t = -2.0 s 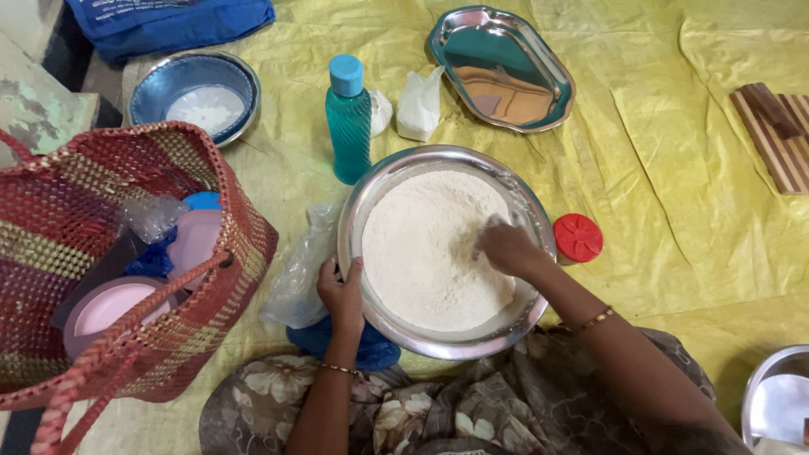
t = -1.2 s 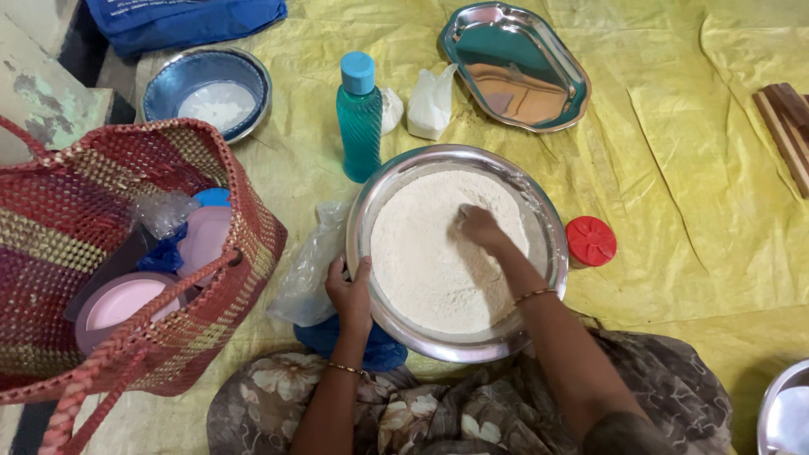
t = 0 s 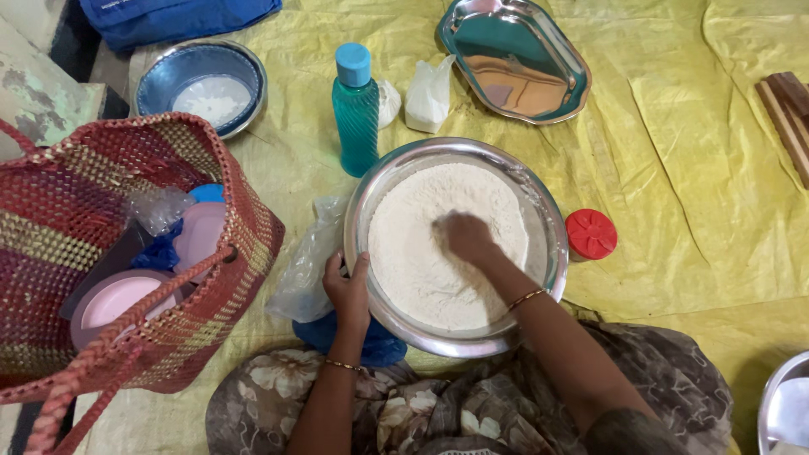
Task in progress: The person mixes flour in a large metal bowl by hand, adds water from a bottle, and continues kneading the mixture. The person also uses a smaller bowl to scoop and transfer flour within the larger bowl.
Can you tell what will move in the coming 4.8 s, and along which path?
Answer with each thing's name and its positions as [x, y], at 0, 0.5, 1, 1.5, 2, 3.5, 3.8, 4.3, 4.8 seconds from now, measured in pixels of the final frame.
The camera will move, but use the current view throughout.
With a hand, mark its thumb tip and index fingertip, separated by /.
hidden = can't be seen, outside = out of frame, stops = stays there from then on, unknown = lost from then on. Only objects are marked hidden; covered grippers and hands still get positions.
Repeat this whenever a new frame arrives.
large steel bowl of flour: [456, 248] [468, 262] [455, 254] [447, 242] [451, 251] stops
left hand: [365, 254]/[352, 246] [376, 257]/[363, 251] [363, 255]/[347, 247] [361, 262]/[338, 244] [364, 262]/[341, 244] [363, 255]/[340, 241] stops
right hand: [444, 230]/[451, 231] [451, 264]/[466, 255] [461, 257]/[452, 250] [402, 241]/[407, 240] [448, 260]/[455, 254] [461, 223]/[449, 220] [444, 220]/[455, 220] [496, 258]/[472, 248] [418, 253]/[422, 253]

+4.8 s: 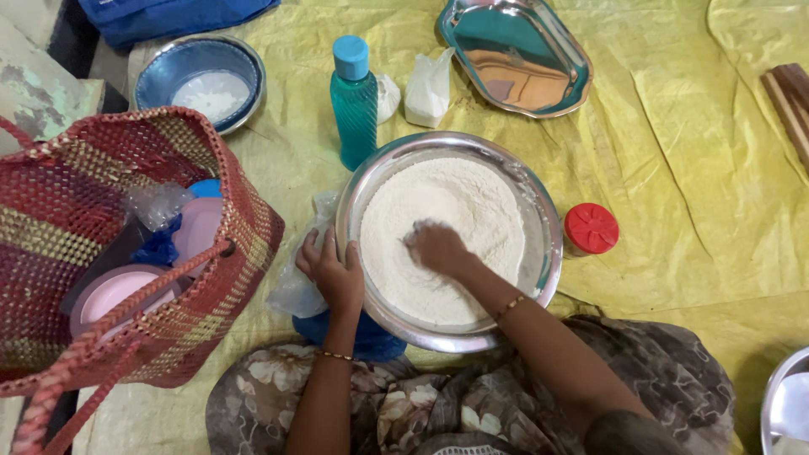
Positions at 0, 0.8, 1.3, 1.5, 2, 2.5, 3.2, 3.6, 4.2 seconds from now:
right hand: [414, 246]/[418, 246] [452, 234]/[445, 221] [409, 232]/[414, 237] [447, 236]/[452, 238] [469, 225]/[469, 221] [454, 248]/[458, 240] [429, 249]/[417, 242] [467, 256]/[471, 260] [471, 225]/[450, 226]

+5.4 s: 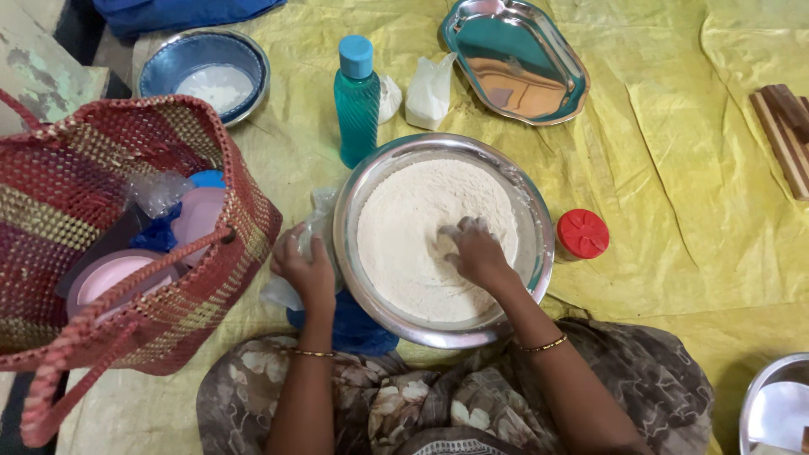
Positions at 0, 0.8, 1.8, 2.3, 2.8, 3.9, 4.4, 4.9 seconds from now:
teal plastic water bottle: [358, 112] [358, 112] [299, 87] [342, 288] [369, 313] [396, 319] [399, 312] [389, 297]
light blue bottle cap: [355, 56] [355, 56] [264, 25] [339, 238] [436, 262] [444, 296] [445, 278] [483, 265]
left hand: [318, 237]/[305, 228] [356, 137]/[307, 104] [332, 115]/[252, 70] [382, 300]/[304, 243] [408, 316]/[347, 274] [433, 331]/[374, 279] [432, 326]/[379, 280] [421, 319]/[362, 269]
right hand: [451, 258]/[443, 234] [451, 255]/[447, 252] [447, 241]/[445, 231] [457, 240]/[454, 222] [405, 278]/[443, 250] [454, 367]/[412, 323] [437, 334]/[404, 237] [477, 283]/[451, 248]

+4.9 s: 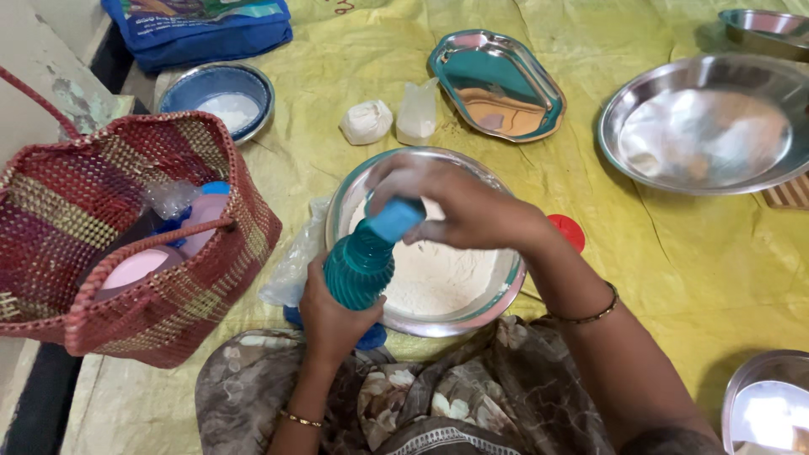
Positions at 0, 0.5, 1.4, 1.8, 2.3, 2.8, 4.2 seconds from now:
teal plastic water bottle: [351, 276] [344, 265] [299, 270] [289, 271] [280, 271] [279, 272] [289, 205]
light blue bottle cap: [397, 219] [506, 210] [507, 213] [503, 214] [500, 215] [498, 216] [492, 218]
left hand: [381, 297]/[329, 251] [369, 281]/[341, 231] [331, 280]/[316, 226] [318, 277]/[307, 231] [309, 275]/[301, 231] [307, 274]/[302, 229] [326, 218]/[269, 178]
right hand: [408, 246]/[381, 213] [524, 206]/[521, 189] [528, 207]/[519, 194] [524, 208]/[514, 196] [521, 210]/[511, 197] [519, 211]/[509, 197] [512, 211]/[503, 198]

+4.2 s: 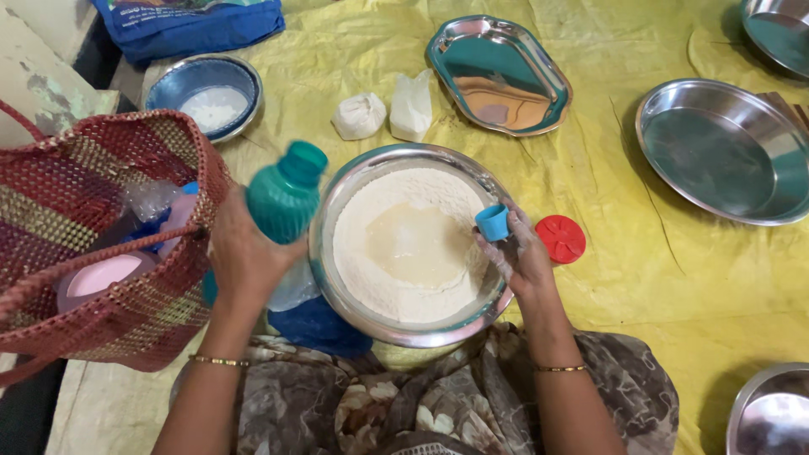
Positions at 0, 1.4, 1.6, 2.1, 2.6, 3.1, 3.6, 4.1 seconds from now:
teal plastic water bottle: [268, 217] [289, 142] stops
light blue bottle cap: [493, 222] [462, 225] [456, 224] [356, 244] [305, 214] [268, 193] stops
red woven basket bag: [114, 243] [114, 243] [114, 243] [114, 243] [114, 243] [114, 243] [94, 240] [105, 244]
left hand: [311, 228]/[247, 188] [303, 160]/[253, 132] [307, 173]/[263, 156] [364, 264]/[348, 224] [278, 205]/[278, 195] [278, 312]/[282, 284] outside outside
right hand: [514, 215]/[505, 200] [477, 217]/[469, 209] [475, 213]/[460, 208] [416, 252]/[403, 245] [417, 259]/[409, 256] [385, 284]/[380, 279] [231, 311]/[239, 279] [180, 254]/[187, 252]

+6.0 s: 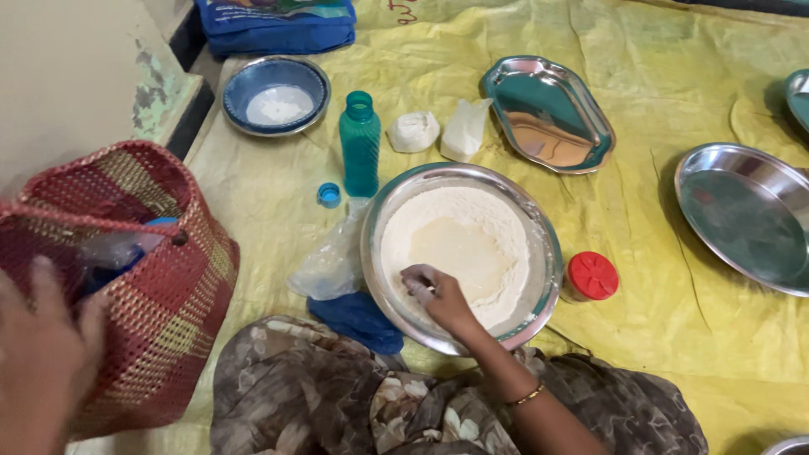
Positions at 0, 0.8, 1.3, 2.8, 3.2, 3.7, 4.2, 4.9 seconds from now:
right hand: [412, 284]/[406, 276] [407, 382]/[382, 343] [394, 379]/[373, 339] [473, 222]/[467, 204] [431, 222]/[435, 214] [433, 252]/[436, 252] [455, 261]/[455, 262] [411, 240]/[407, 229]

